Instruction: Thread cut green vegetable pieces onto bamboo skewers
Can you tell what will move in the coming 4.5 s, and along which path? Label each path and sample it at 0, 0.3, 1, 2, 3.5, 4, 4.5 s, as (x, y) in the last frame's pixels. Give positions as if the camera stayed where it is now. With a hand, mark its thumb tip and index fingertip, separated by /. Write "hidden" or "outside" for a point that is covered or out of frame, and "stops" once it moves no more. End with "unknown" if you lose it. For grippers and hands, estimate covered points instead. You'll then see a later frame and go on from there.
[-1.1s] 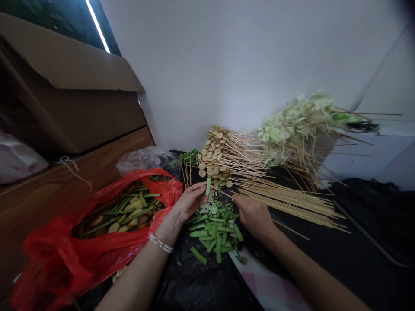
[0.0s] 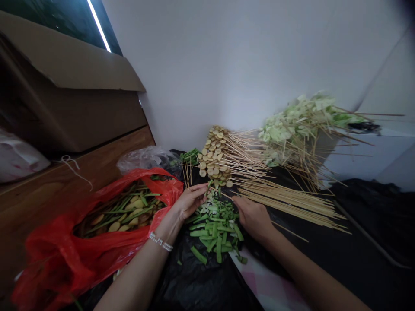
cut green vegetable piece: (211, 185) (211, 186) (220, 194) (226, 201) (227, 196) stops
left hand: (209, 189)/(209, 185) (210, 188)/(209, 186) (212, 191)/(213, 190) (223, 203)/(224, 201) (208, 186)/(208, 184) stops
right hand: (239, 205)/(232, 202) (239, 205)/(231, 203) (237, 205)/(233, 209) (233, 208)/(230, 212) (238, 203)/(232, 203) stops

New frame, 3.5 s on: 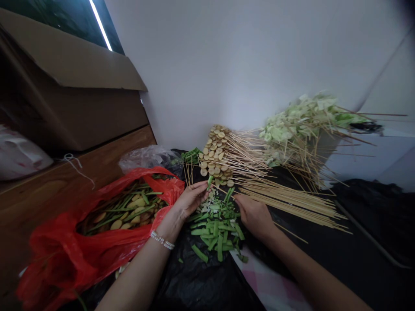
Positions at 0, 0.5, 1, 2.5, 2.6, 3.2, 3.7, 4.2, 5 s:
cut green vegetable piece: (210, 181) (211, 182) (209, 184) (214, 188) (214, 188) (223, 192) (225, 190) (228, 187) (223, 193)
cut green vegetable piece: hidden hidden hidden hidden hidden hidden (224, 225) (221, 200) (211, 182)
left hand: (209, 185)/(209, 183) (210, 185)/(210, 183) (209, 184)/(209, 183) (213, 190)/(213, 188) (213, 190)/(213, 188) (221, 198)/(221, 197) (228, 232)/(228, 228) (221, 202)/(221, 199) (209, 187)/(210, 186)

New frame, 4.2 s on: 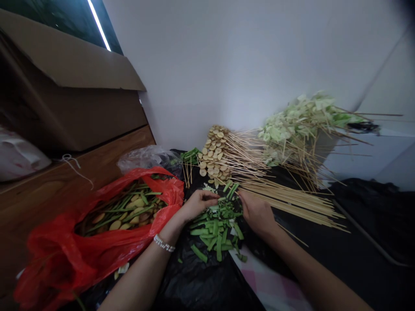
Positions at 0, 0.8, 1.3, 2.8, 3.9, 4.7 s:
cut green vegetable piece: (232, 191) (228, 195) stops
cut green vegetable piece: (227, 187) (222, 193) stops
cut green vegetable piece: (220, 200) (210, 183) (211, 189) (214, 188) (216, 188) (218, 190)
left hand: (220, 202)/(221, 199) (208, 187)/(209, 186) (211, 190)/(209, 188) (214, 193)/(213, 192) (218, 194)/(221, 192) (219, 194)/(221, 197)
right hand: (242, 198)/(237, 198) (238, 203)/(232, 201) (239, 205)/(233, 204) (237, 205)/(231, 207) (233, 203)/(229, 209) (237, 206)/(231, 208)

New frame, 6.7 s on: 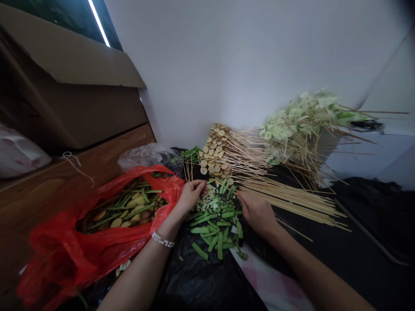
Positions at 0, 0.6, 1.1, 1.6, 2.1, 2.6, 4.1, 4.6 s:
cut green vegetable piece: (207, 185) (211, 182) (211, 182) (212, 182) (214, 183) (216, 185) (222, 181) (222, 180)
left hand: (208, 183)/(209, 185) (211, 184)/(212, 184) (211, 183)/(211, 184) (211, 184)/(211, 184) (212, 186)/(212, 186) (214, 188)/(214, 188) (225, 206)/(223, 204) (227, 209)/(229, 206)
right hand: (240, 198)/(235, 197) (239, 200)/(234, 201) (239, 200)/(234, 201) (240, 201)/(234, 201) (239, 202)/(233, 203) (237, 202)/(232, 205) (241, 194)/(238, 201) (242, 195)/(240, 202)

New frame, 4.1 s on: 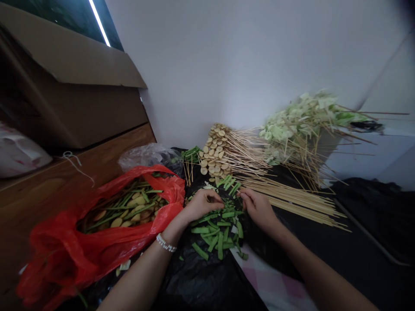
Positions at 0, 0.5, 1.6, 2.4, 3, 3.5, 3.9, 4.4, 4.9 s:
bamboo skewer: (259, 207) (260, 207) (259, 215) (259, 216) (260, 215) (253, 207) (231, 196) (215, 188) (203, 174)
cut green vegetable piece: (235, 189) (235, 189) (229, 195) (228, 198) (228, 197) (227, 192) (204, 171) (195, 159) (197, 150)
cut green vegetable piece: (230, 184) (230, 184) (223, 192) (223, 194) (224, 194) (223, 186) (201, 167) (192, 157) (196, 146)
cut green vegetable piece: (226, 181) (227, 181) (221, 189) (220, 191) (220, 191) (219, 184) (199, 165) (190, 155) (195, 142)
cut green vegetable piece: (222, 181) (222, 180) (218, 186) (217, 188) (218, 190) (216, 183) (196, 162) (187, 153) (195, 139)
cut green vegetable piece: hidden (227, 205) (211, 182) (214, 188) (215, 189) (212, 184) (193, 160) (184, 151) (195, 136)
left hand: (226, 206)/(223, 204) (227, 209)/(229, 206) (211, 184)/(211, 184) (214, 189)/(214, 186) (216, 190)/(215, 188) (219, 191)/(218, 189) (206, 179)/(206, 175) (214, 182)/(218, 184) (207, 178)/(211, 180)
right hand: (241, 195)/(238, 201) (242, 195)/(240, 203) (236, 201)/(233, 205) (236, 203)/(232, 206) (236, 203)/(234, 208) (236, 200)/(231, 204) (236, 200)/(232, 206) (229, 207)/(230, 217) (247, 193)/(246, 198)

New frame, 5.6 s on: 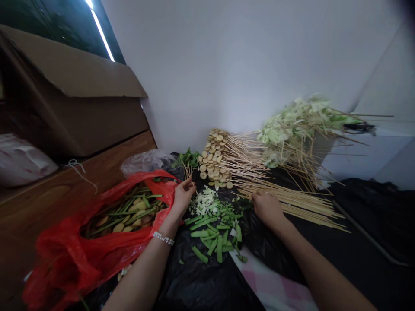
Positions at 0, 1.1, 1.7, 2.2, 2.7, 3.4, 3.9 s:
bamboo skewer: (279, 206) (261, 205) (265, 209) (264, 211) (266, 211) stops
cut green vegetable piece: hidden (240, 233) (223, 192) (214, 190) (219, 188) (214, 190) (214, 189)
left hand: (198, 186)/(193, 178) (241, 235)/(245, 235) (225, 198)/(226, 197) (215, 189)/(215, 188) (217, 194)/(217, 188) (215, 191)/(215, 187) (215, 191)/(215, 188)
right hand: (255, 200)/(254, 201) (243, 198)/(243, 200) (243, 198)/(236, 191) (237, 203)/(231, 197) stops

